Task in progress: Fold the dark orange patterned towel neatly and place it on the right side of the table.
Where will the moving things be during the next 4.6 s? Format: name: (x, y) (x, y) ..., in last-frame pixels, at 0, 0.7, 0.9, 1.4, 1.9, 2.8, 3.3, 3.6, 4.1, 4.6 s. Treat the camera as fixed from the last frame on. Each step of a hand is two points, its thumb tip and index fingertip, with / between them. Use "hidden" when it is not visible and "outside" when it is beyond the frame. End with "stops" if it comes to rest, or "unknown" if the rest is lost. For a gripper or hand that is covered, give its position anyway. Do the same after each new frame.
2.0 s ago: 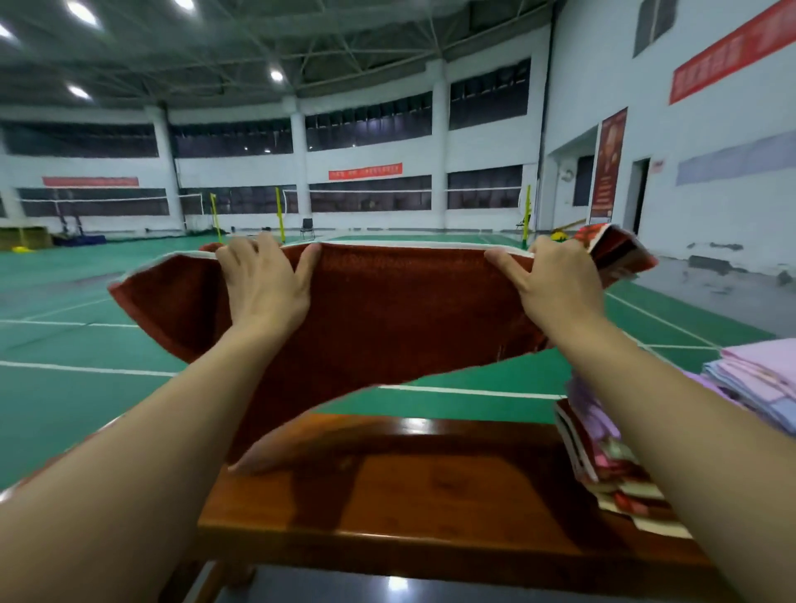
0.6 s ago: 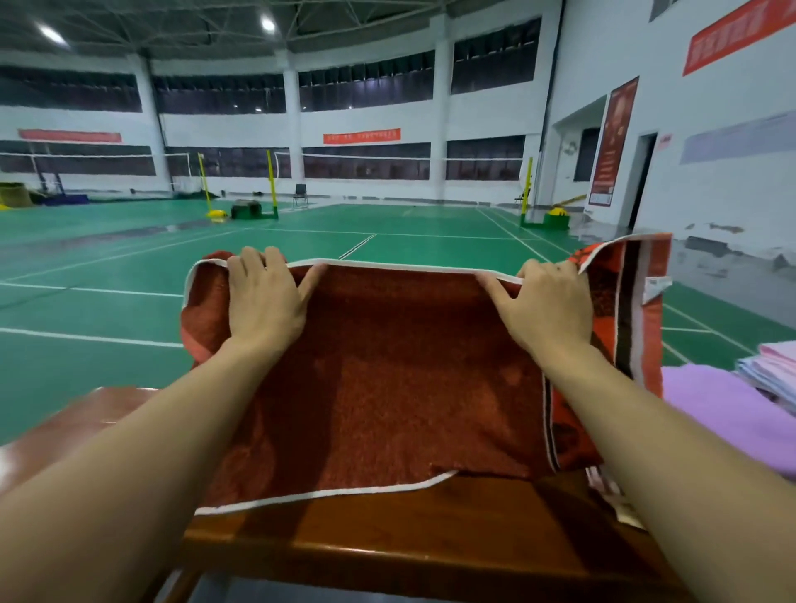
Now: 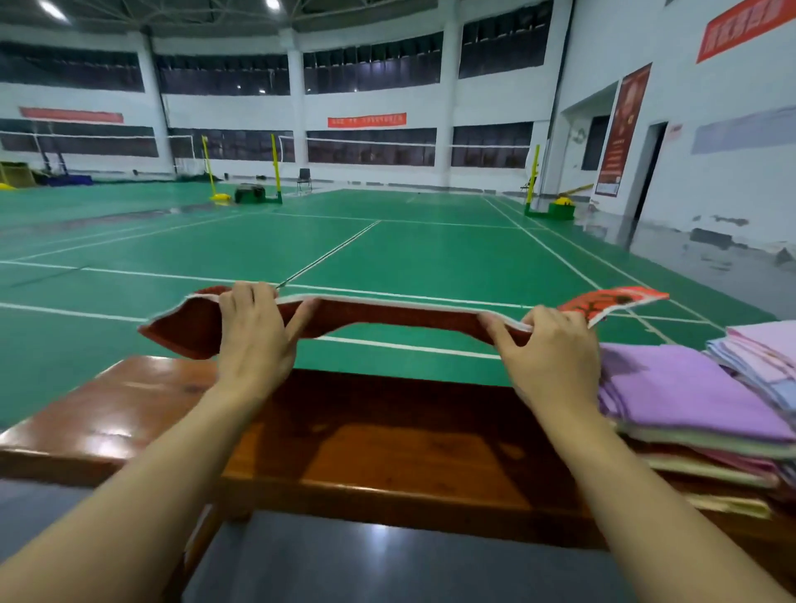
dark orange patterned towel: (398, 315) (389, 434) (384, 436) (378, 449) (386, 450) (351, 446) (357, 446) (356, 447) (354, 442) (406, 443)
left hand: (303, 302)/(268, 312) (293, 391)/(271, 398) (298, 411)/(276, 396) (288, 419)/(271, 392) (380, 418)/(366, 384) (569, 476)/(541, 462) (586, 502)/(539, 481) (572, 470)/(532, 460) (513, 371)/(537, 392) (567, 347)/(602, 368)
right hand: (487, 318)/(526, 344) (481, 400)/(506, 411) (471, 440)/(475, 420) (457, 466)/(479, 430) (461, 449)/(484, 418) (519, 392)/(533, 381) (491, 369)/(520, 383) (481, 355)/(508, 369) (510, 340)/(523, 340) (565, 307)/(580, 306)

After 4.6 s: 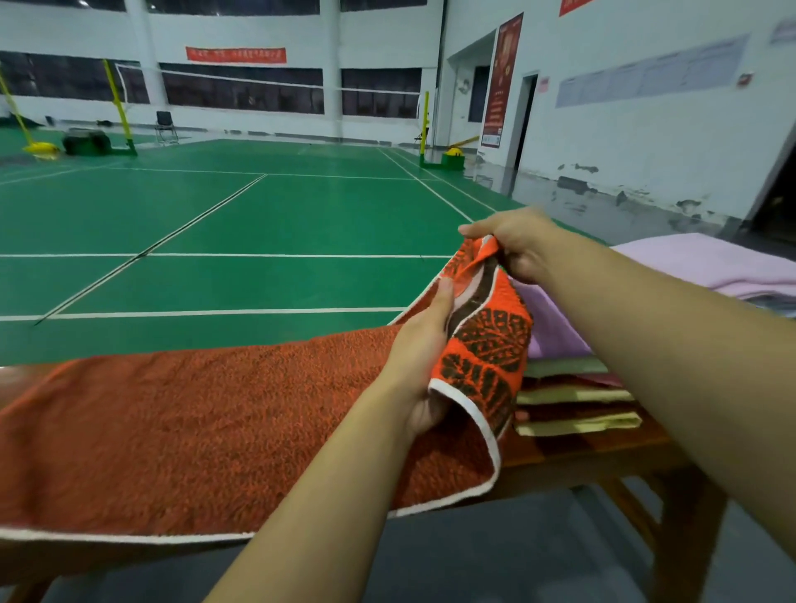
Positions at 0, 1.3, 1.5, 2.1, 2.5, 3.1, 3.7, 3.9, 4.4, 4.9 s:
dark orange patterned towel: (274, 429) (179, 444) (179, 442) (202, 445) (295, 439) (305, 440) (307, 438) (308, 438) (297, 434) (283, 331)
left hand: (453, 281)/(492, 302) (0, 419)/outside (68, 374)/(56, 367) (209, 377)/(190, 356) (297, 387)/(263, 375) (248, 397)/(209, 377) (191, 396)/(131, 402) (184, 399)/(119, 429) (158, 360)/(124, 352) (53, 258)/(56, 238)
right hand: (452, 240)/(467, 237) (78, 330)/(129, 314) (94, 319)/(125, 309) (230, 381)/(257, 352) (320, 391)/(325, 357) (351, 398)/(351, 369) (355, 396)/(362, 365) (391, 380)/(427, 355) (390, 362)/(411, 391) (430, 268)/(419, 273)

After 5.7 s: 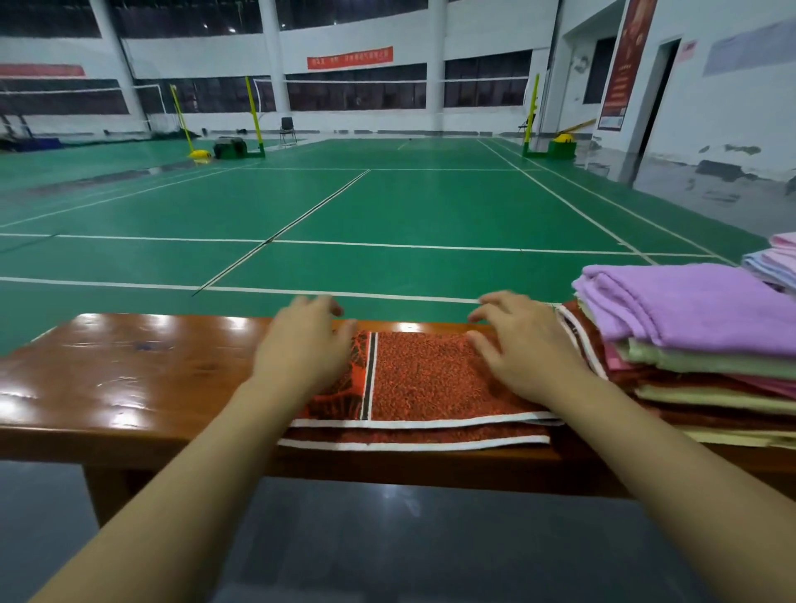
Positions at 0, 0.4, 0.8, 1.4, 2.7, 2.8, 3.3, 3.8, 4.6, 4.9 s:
dark orange patterned towel: (417, 383) (413, 391) (424, 403) (425, 378) (478, 382) (470, 379) (464, 388) (476, 373) (651, 305) (667, 298)
left hand: (355, 316)/(334, 309) (409, 374)/(396, 343) (383, 345)/(331, 339) (386, 293)/(345, 274) (461, 366)/(472, 341) (443, 369)/(461, 340) (460, 350)/(448, 329) (459, 355)/(436, 350) (633, 276)/(592, 279) (651, 265)/(618, 220)
right hand: (464, 331)/(471, 316) (430, 378)/(435, 357) (466, 343)/(506, 371) (461, 305)/(484, 296) (473, 343)/(473, 335) (476, 349)/(485, 353) (465, 358)/(469, 333) (485, 361)/(495, 334) (690, 267)/(685, 284) (704, 256)/(712, 253)

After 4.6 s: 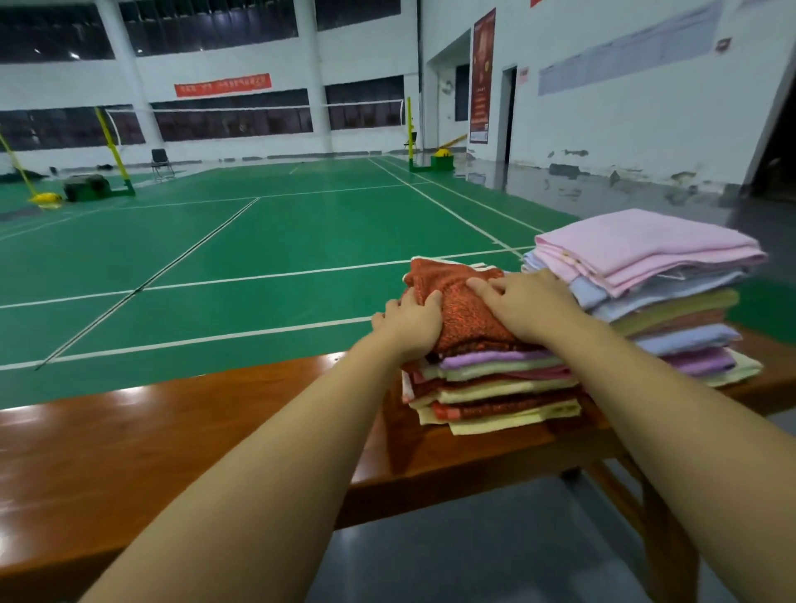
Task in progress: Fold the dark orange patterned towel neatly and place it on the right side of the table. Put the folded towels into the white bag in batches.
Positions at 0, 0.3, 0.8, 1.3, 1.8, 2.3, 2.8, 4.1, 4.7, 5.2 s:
dark orange patterned towel: (458, 311) (460, 305) (449, 291) (449, 291) (449, 291) (449, 291) (449, 291) hidden hidden hidden
folded pink and blue towels: (644, 252) (644, 252) (644, 252) (638, 250) (649, 246) (703, 185) outside outside outside outside
left hand: (433, 289)/(412, 294) (436, 279)/(407, 241) (592, 199)/(565, 199) (608, 238)/(569, 259) (625, 241)/(559, 243) (655, 161)/(639, 223) outside outside outside outside
right hand: (469, 275)/(483, 287) (474, 265)/(489, 259) (654, 191)/(664, 196) (644, 235)/(668, 255) (646, 206)/(656, 239) (729, 147)/(691, 182) outside outside outside outside

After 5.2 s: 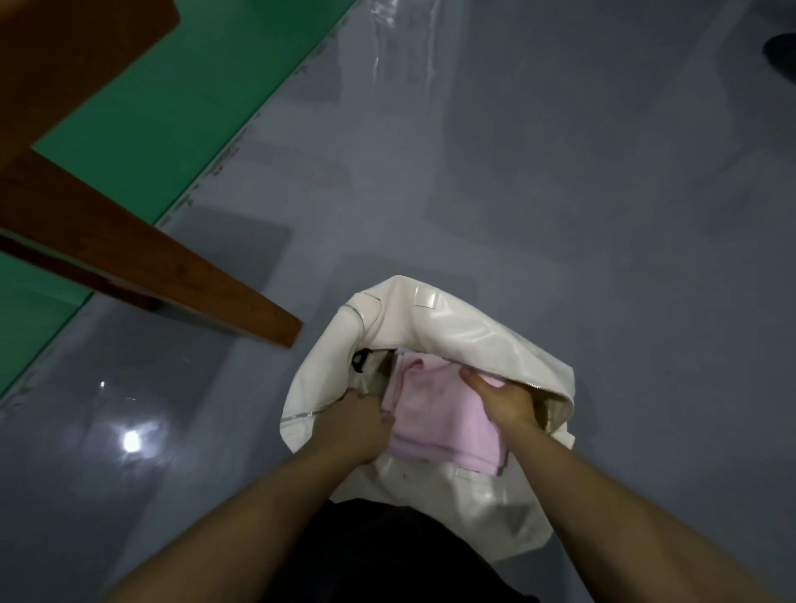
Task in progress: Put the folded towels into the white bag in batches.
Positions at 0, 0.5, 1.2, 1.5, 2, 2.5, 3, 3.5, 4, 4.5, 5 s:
folded pink and blue towels: (445, 410) (443, 417) (423, 396) (422, 402) (418, 404) (409, 399) (403, 396) (404, 392) (390, 390) (349, 385) (370, 408)
white bag: (429, 410) (428, 423) (422, 424) (426, 424) (424, 419) (422, 405) (422, 403) (423, 394) (424, 398) (401, 400) (408, 395)
left hand: (392, 412)/(373, 421) (362, 457)/(366, 423) (378, 433)/(363, 439) (384, 415)/(351, 415) (359, 376)/(338, 351) (360, 365)/(337, 351) (358, 367)/(362, 345) (382, 347)/(344, 358) (352, 332)/(347, 347) (299, 324)/(296, 355) (337, 339)/(310, 322)
right hand: (461, 366)/(491, 364) (464, 405)/(476, 394) (453, 382)/(459, 401) (440, 388)/(449, 394) (437, 396)/(451, 386) (415, 402)/(469, 383) (407, 401)/(462, 372) (406, 401)/(446, 365) (381, 403)/(416, 359) (338, 388)/(360, 365) (396, 389)/(399, 378)

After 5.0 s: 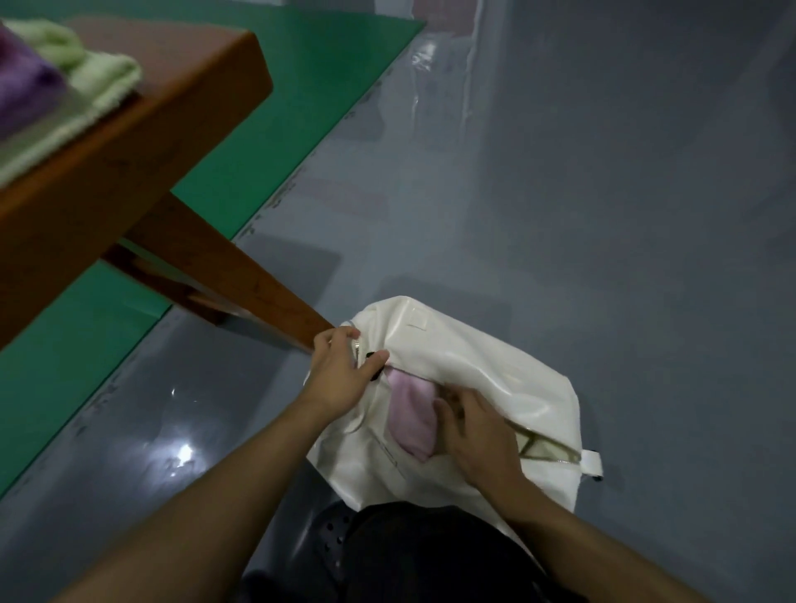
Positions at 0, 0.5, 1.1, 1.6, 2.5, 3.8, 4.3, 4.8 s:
folded pink and yellow towels: hidden outside outside outside outside (452, 307) (499, 401) (472, 431)
white bag: (450, 404) (262, 414) (262, 414) (262, 414) (262, 414) (262, 414) (433, 416) (437, 411)
left hand: (384, 351)/(360, 335) (228, 215)/(202, 183) unknown
right hand: (438, 399)/(440, 390) (269, 192)/(291, 151) outside unknown

